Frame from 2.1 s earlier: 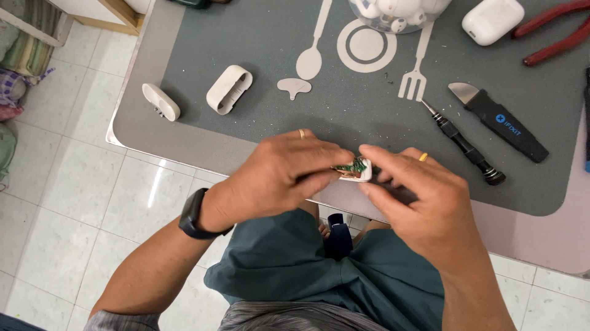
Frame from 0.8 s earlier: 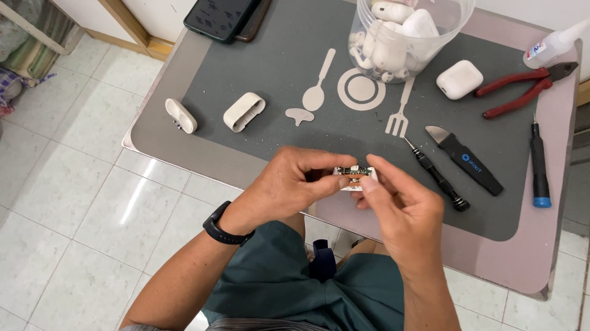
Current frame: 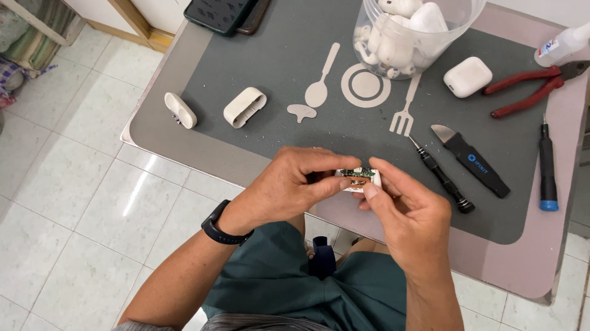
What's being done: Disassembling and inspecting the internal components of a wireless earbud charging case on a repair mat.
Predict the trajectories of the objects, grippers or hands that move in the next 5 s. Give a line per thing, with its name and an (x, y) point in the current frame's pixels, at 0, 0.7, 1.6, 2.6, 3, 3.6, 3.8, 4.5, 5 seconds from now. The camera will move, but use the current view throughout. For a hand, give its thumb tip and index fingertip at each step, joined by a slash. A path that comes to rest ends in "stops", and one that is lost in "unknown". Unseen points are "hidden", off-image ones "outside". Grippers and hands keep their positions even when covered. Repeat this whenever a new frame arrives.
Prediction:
white inner case assembly with green circuit board: (358, 179) (358, 179) (356, 181) (353, 182) (358, 186) (367, 187) (366, 188) (359, 183) (359, 183)
left hand: (345, 181)/(360, 164) (346, 182)/(360, 163) (341, 180)/(358, 162) (341, 184)/(356, 166) (346, 188)/(360, 171) (352, 188)/(366, 172) (350, 187)/(365, 173) (209, 141)/(179, 115) (201, 136)/(194, 86)
right hand: (369, 189)/(374, 160) (366, 188)/(373, 160) (374, 184)/(373, 164) (354, 189)/(355, 176) (363, 187)/(375, 165) (371, 191)/(374, 167) (371, 191)/(374, 169) (391, 188)/(415, 149) (380, 189)/(413, 148)

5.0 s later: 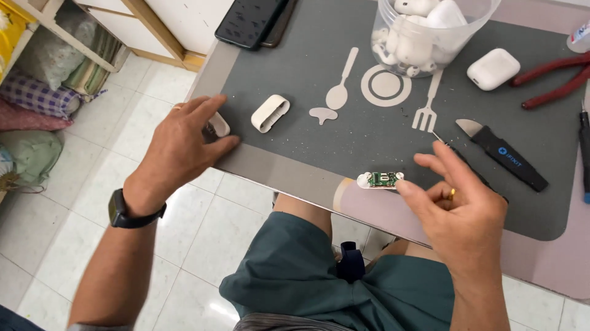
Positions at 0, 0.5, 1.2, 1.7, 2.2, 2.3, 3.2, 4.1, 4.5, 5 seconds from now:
white case lid with metal hinge: (218, 125) (293, 175) (322, 157) stops
hollow white outer case shell: (270, 113) (270, 113) (270, 113) (274, 109) (280, 123) (283, 124) (328, 149) (348, 164) (350, 163) (355, 164)
left hand: (232, 142)/(225, 97) (310, 185)/(297, 155) (335, 173)/(319, 139) (273, 116)/(275, 107) (266, 117)/(281, 114) (264, 118)/(282, 114) (318, 166)/(319, 136) (333, 156)/(344, 150) (336, 161)/(344, 148) (340, 163)/(350, 151)
right hand: (404, 185)/(436, 143) (425, 177)/(439, 147) (421, 179)/(430, 148) (403, 191)/(410, 159) (400, 196)/(405, 157) (400, 196)/(404, 158) (417, 183)/(425, 150) (400, 195)/(402, 160) (397, 196)/(400, 165) (411, 186)/(422, 165)

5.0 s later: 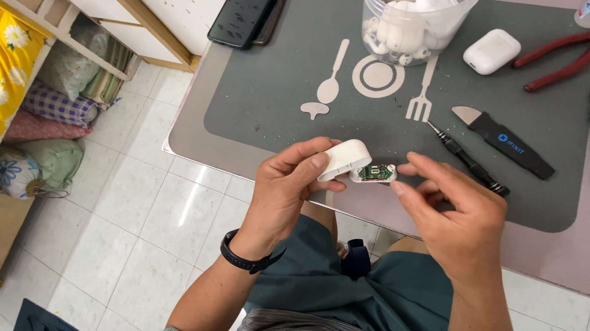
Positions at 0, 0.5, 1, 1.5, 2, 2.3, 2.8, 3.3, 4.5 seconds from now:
white inner case assembly with green circuit board: (373, 174) (373, 174) (373, 174) (373, 174) (373, 174) (373, 174) (373, 174) (373, 174) (392, 169)
hollow white outer case shell: (344, 159) (362, 168) (363, 196) (362, 203) (368, 177) (369, 170) (372, 165) (369, 164) (375, 152)
left hand: (324, 159)/(336, 146) (338, 165)/(353, 153) (317, 189)/(344, 172) (328, 200)/(341, 181) (353, 184)/(358, 168) (361, 182)/(363, 164) (370, 181)/(372, 162) (362, 181)/(370, 151) (382, 170)/(385, 143)
right hand: (401, 179)/(410, 158) (391, 166)/(399, 166) (389, 176)/(388, 174) (419, 172)/(420, 159) (398, 186)/(402, 153) (395, 185)/(399, 151) (394, 187)/(394, 149) (396, 182)/(395, 151) (407, 166)/(404, 144)

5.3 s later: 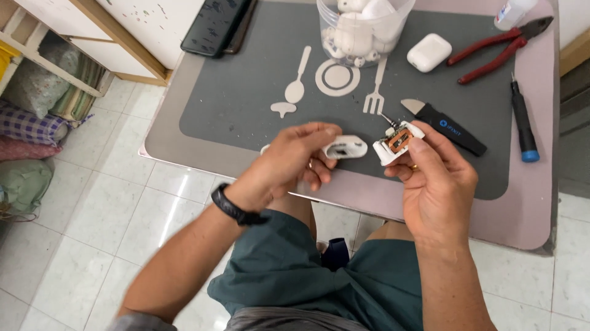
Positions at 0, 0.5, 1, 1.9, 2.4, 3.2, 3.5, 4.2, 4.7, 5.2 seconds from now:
white inner case assembly with green circuit board: (397, 143) (406, 149) (405, 157) (367, 148) (359, 147) (351, 142) (360, 135) (355, 141) (343, 142) (352, 140)
white case lid with metal hinge: (265, 149) (265, 149) (265, 149) (274, 142) (303, 143) (307, 118) (309, 128) (337, 153) (299, 136) (262, 145)
hollow white outer case shell: (345, 147) (349, 146) (338, 116) stops
left hand: (336, 131)/(344, 136) (340, 139)/(338, 132) (258, 135)/(262, 133) (274, 152)/(288, 145) (308, 155)/(316, 137) (311, 127)/(322, 112) (313, 134)/(320, 120) (346, 145)/(342, 145) (291, 130)/(308, 122) (245, 119)/(264, 116)
right hand: (414, 140)/(411, 123) (424, 150)/(422, 129) (420, 155)/(417, 130) (370, 155)/(379, 123) (360, 155)/(370, 129) (356, 149)/(350, 143) (365, 143)/(356, 137) (356, 152)/(355, 130) (357, 131)/(329, 134) (362, 140)/(343, 128)

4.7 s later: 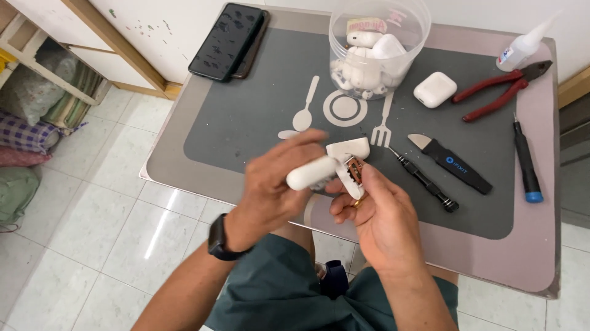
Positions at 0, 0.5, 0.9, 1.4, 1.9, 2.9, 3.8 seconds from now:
white inner case assembly with green circuit board: (351, 175) (359, 175) (354, 173) (351, 175) (347, 174) (335, 186) (339, 179)
white case lid with metal hinge: (312, 173) (269, 174) (276, 172) (326, 177) (330, 177) (315, 180) (323, 174)
left hand: (303, 167)/(322, 160) (253, 148)/(272, 145) (274, 174)/(266, 173) (332, 171)/(334, 187) (333, 170)/(340, 180) (319, 174)/(329, 179) (331, 172)/(337, 169)
right hand: (368, 168)/(338, 168) (373, 176)/(353, 162) (361, 185)/(349, 158) (355, 191)/(354, 153) (353, 184)/(353, 154) (339, 198)/(336, 174) (351, 190)/(346, 184)

